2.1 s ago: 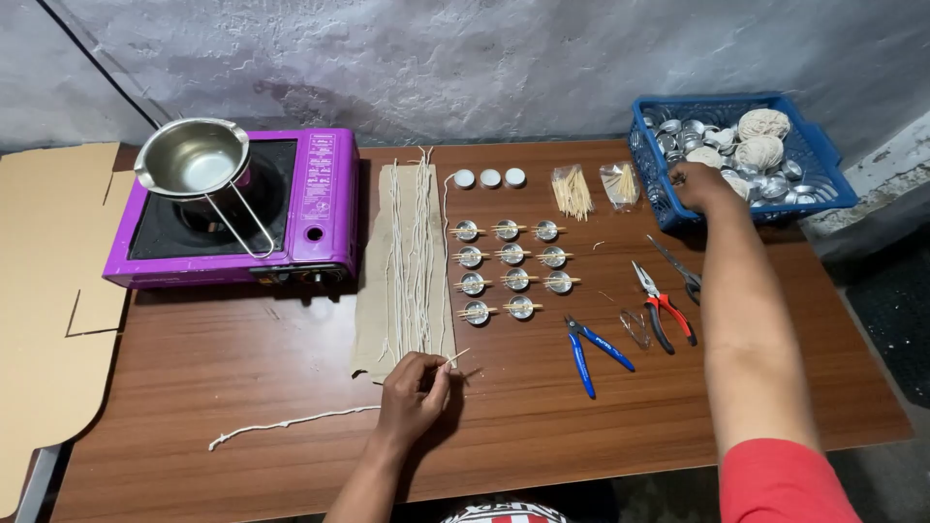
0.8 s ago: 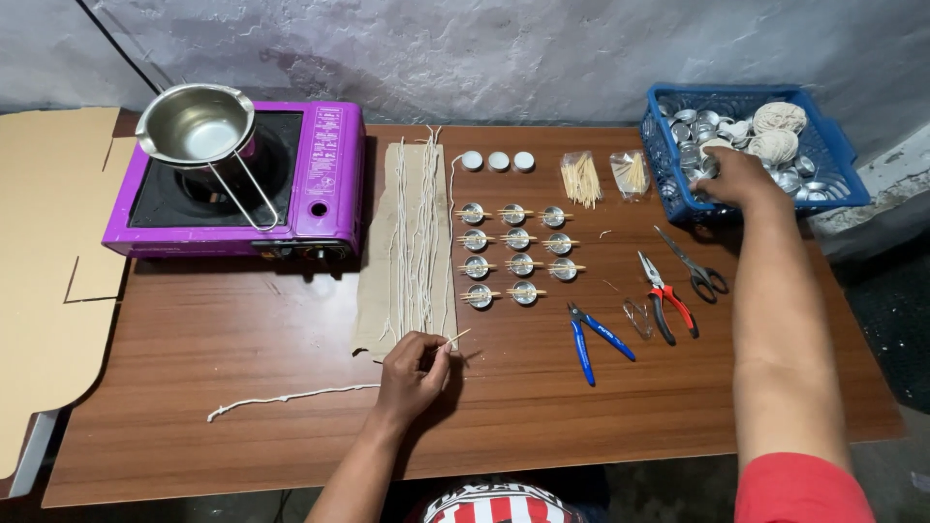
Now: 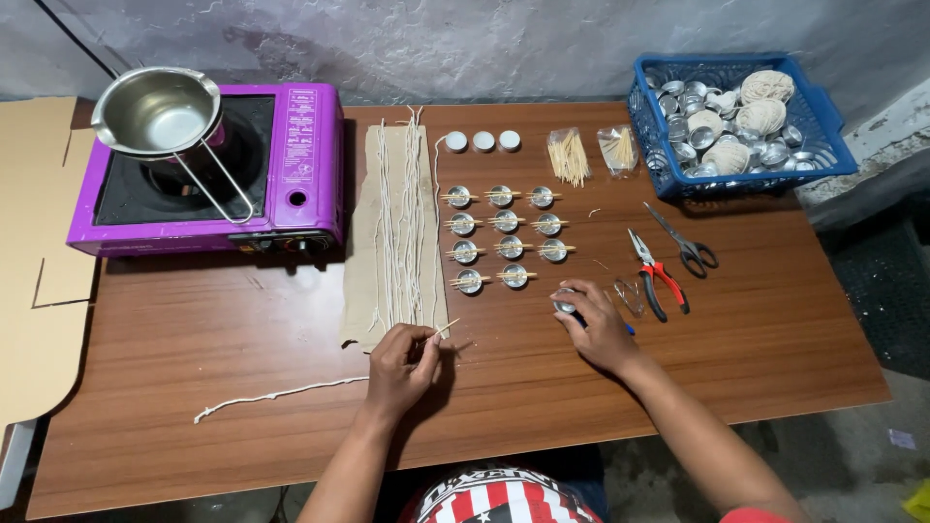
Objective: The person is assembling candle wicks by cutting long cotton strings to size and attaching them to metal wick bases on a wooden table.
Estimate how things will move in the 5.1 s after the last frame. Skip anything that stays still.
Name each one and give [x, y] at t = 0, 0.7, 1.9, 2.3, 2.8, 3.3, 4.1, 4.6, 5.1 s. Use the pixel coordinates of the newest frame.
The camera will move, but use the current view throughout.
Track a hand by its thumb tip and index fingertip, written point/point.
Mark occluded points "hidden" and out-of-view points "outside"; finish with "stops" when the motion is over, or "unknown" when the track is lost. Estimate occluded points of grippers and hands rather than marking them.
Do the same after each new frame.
aluminium tealight cup: [564, 307] [634, 270] [562, 278] stops
toothpick holder with wick: [443, 328] [441, 330] [439, 331] [440, 332] [447, 333] [482, 341] [537, 307] [563, 276] [560, 277]
blue wire cutters: [626, 328] [637, 319] [653, 303] stops
red and black pliers: [654, 272] [675, 259] stops
left hand: [435, 335]/[435, 335] [435, 339]/[433, 337] [433, 338]/[431, 337] [433, 338]/[433, 338] [440, 338]/[439, 336] [467, 346]/[470, 341] [462, 344]/[463, 331] [392, 338]/[390, 330] [396, 363]/[395, 357]
right hand: [557, 315]/[553, 298] [623, 280]/[634, 255] [557, 296]/[577, 260] [559, 292]/[577, 259] [558, 294]/[575, 260] [524, 331]/[519, 325] [558, 306]/[552, 303] [582, 275]/[578, 272] [584, 274]/[580, 270]

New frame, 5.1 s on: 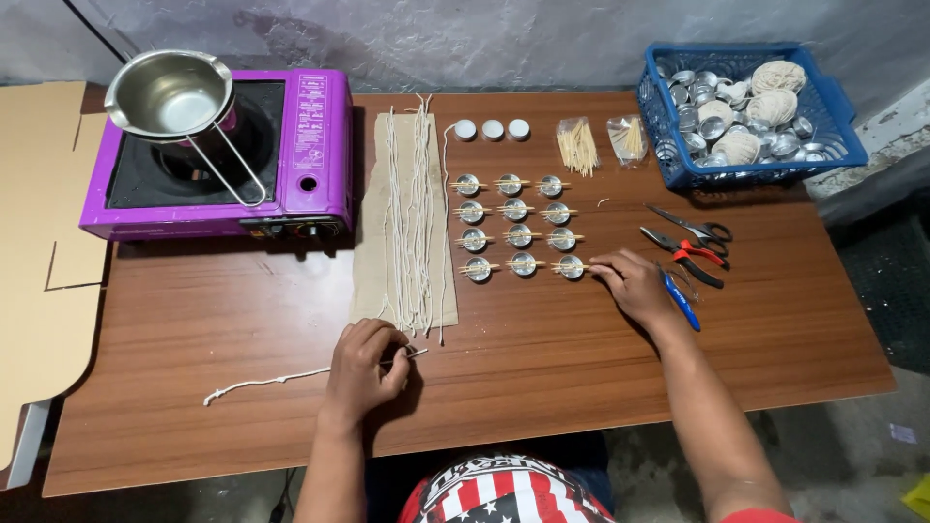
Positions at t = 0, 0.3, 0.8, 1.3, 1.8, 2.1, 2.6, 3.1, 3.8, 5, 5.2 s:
black-handled scissors: [697, 230] [697, 230] [696, 227] [717, 212] [647, 269] [589, 292] [506, 366] [492, 370] [485, 374] stops
knotted cotton string: [312, 373] [312, 373] [315, 370] [315, 370] [332, 361] [342, 344] [365, 350] [369, 357] [371, 363] stops
left hand: [406, 350]/[405, 345] [407, 365]/[408, 353] [407, 358]/[404, 358] [413, 361]/[405, 355] [420, 344]/[422, 334] [425, 327]/[430, 317] [453, 331]/[448, 323] [452, 334]/[448, 330] [458, 336]/[449, 342] [453, 343]/[455, 341] [453, 343]/[455, 340]
right hand: [593, 265]/[588, 261] [690, 251]/[679, 244] [717, 245]/[707, 215] [730, 231]/[729, 206] [638, 287]/[645, 260] [579, 329]/[586, 295] [506, 390]/[503, 374] [490, 391]/[489, 377] [480, 391]/[478, 375] stops

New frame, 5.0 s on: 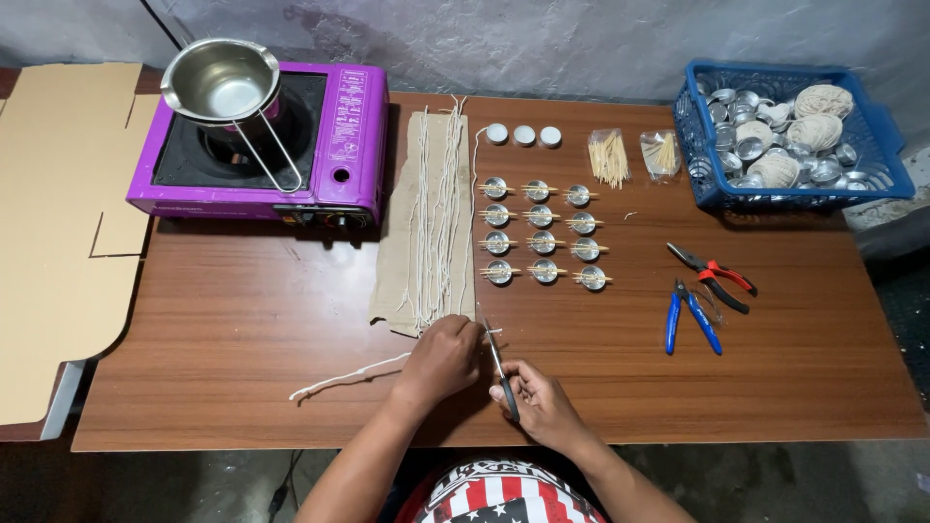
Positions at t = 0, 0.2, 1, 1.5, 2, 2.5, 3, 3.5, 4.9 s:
black-handled scissors: [501, 372] [500, 372] [505, 376] [509, 382] [668, 275] [756, 249] [755, 255] [749, 256] [751, 262]
knotted cotton string: [392, 360] [393, 360] [396, 358] [388, 350] [358, 323] stops
left hand: [471, 343]/[472, 342] [471, 344]/[472, 341] [472, 345]/[477, 340] [472, 340]/[472, 334] [434, 330]/[440, 327] [477, 342]/[493, 331] [491, 344]/[496, 338] [495, 326]/[490, 321] [472, 316]/[474, 311]
right hand: [493, 391]/[493, 380] [493, 392]/[493, 379] [493, 394]/[496, 381] [496, 397]/[501, 379] [673, 313]/[668, 278] [766, 265]/[767, 251] [765, 273]/[763, 258] [764, 269]/[758, 257] [625, 187]/[627, 185]

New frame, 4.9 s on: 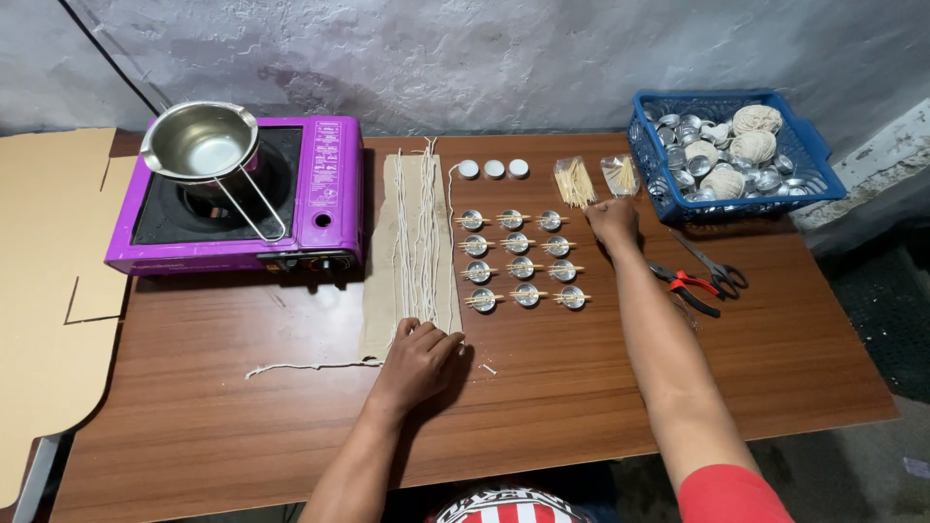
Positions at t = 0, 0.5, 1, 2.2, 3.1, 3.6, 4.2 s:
aluminium tealight cup: [571, 298] [571, 298] hidden [524, 328] stops
toothpick holder with wick: [571, 298] [571, 298] [529, 324] [515, 334] [513, 338] [519, 329] [520, 335]
pair of toothpicks: [586, 202] [596, 215] [508, 294] [471, 317] stops
left hand: [459, 345]/[461, 340] [460, 343]/[461, 338] [486, 317]/[478, 288] [458, 308]/[456, 299] stops
right hand: [590, 209]/[592, 207] [609, 229]/[606, 228] [519, 312]/[516, 307] [521, 341]/[515, 321] [522, 339]/[522, 333] [528, 332]/[533, 327] [521, 351]/[518, 320]

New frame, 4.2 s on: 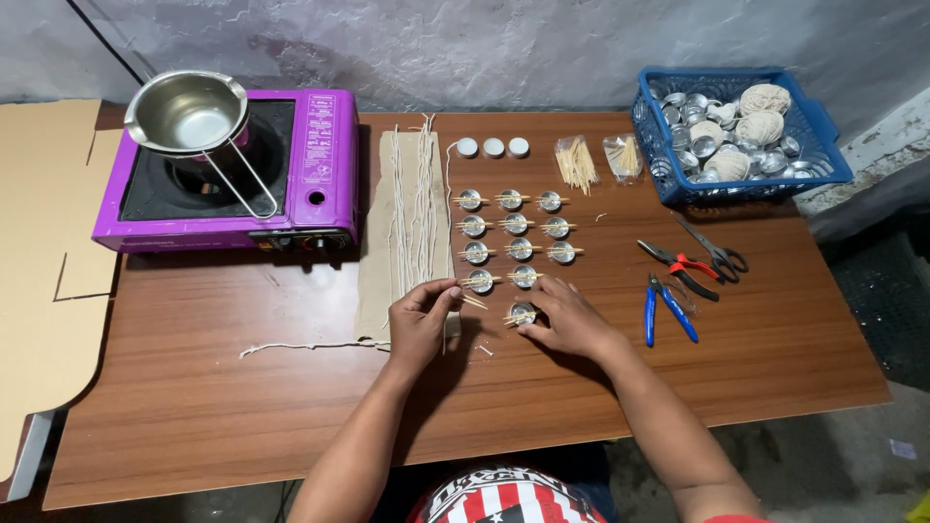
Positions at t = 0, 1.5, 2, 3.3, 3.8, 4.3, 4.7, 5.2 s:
aluminium tealight cup: [522, 314] [569, 277] stops
toothpick holder with wick: [520, 317] [569, 279] stops
pair of toothpicks: [471, 301] [481, 306] [483, 309] [497, 317] [485, 308] [484, 307] [486, 310] [506, 339]
thin bent wire: [682, 299] [682, 299] [682, 299] hidden hidden [714, 281] [754, 242] [603, 271]
left hand: [457, 290]/[455, 280] [467, 296]/[466, 285] [490, 309]/[480, 286] [483, 322]/[490, 314] [477, 315]/[479, 310] [478, 314]/[478, 311] [480, 316]/[479, 309] [504, 338]/[511, 338]
right hand: [521, 333]/[519, 302] [513, 323]/[506, 309] [498, 318]/[496, 312] [650, 287]/[660, 280] [674, 303]/[671, 298] [701, 278]/[706, 284] [768, 252]/[764, 260] [623, 260]/[622, 261]

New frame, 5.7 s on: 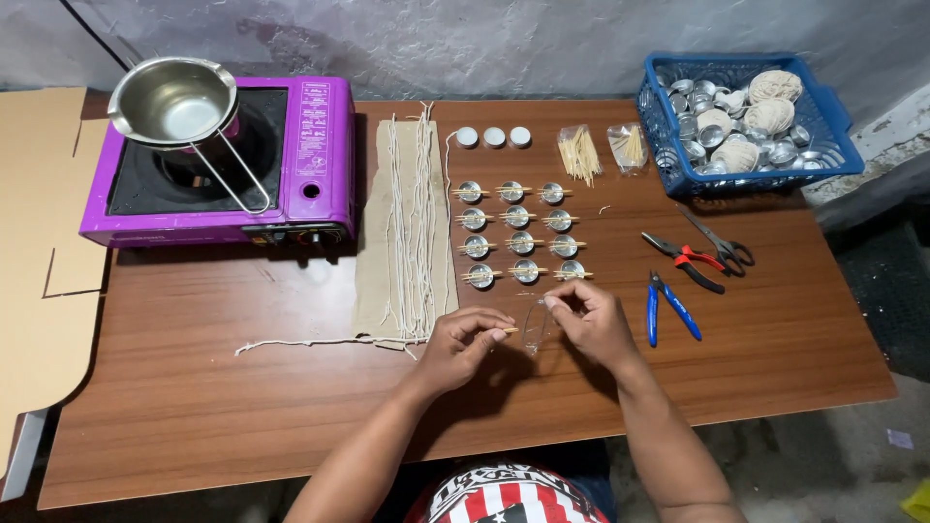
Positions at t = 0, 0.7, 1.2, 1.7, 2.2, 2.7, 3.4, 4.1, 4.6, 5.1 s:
pair of toothpicks: [503, 331] [514, 345] [508, 317] [512, 321] [511, 325] [520, 366] [514, 333] [523, 360] [522, 354] [519, 335]
thin bent wire: [535, 323] [527, 361] [526, 357] [516, 370] [514, 377] [538, 386] hidden hidden hidden hidden
left hand: [506, 331]/[511, 329] [513, 351]/[517, 353] [506, 327]/[511, 323] [506, 323]/[511, 320] [504, 326]/[508, 326] [507, 361]/[509, 367] [507, 335]/[512, 340] [516, 355]/[515, 365] [514, 354]/[517, 365] [511, 336]/[519, 342]
right hand: [550, 305]/[545, 297] [516, 334]/[507, 326] [532, 317]/[527, 312] [518, 335]/[515, 325] [517, 341]/[514, 331] [521, 357]/[516, 359] [517, 346]/[514, 343] [529, 348]/[517, 351] [523, 352]/[534, 356] [520, 343]/[518, 342]

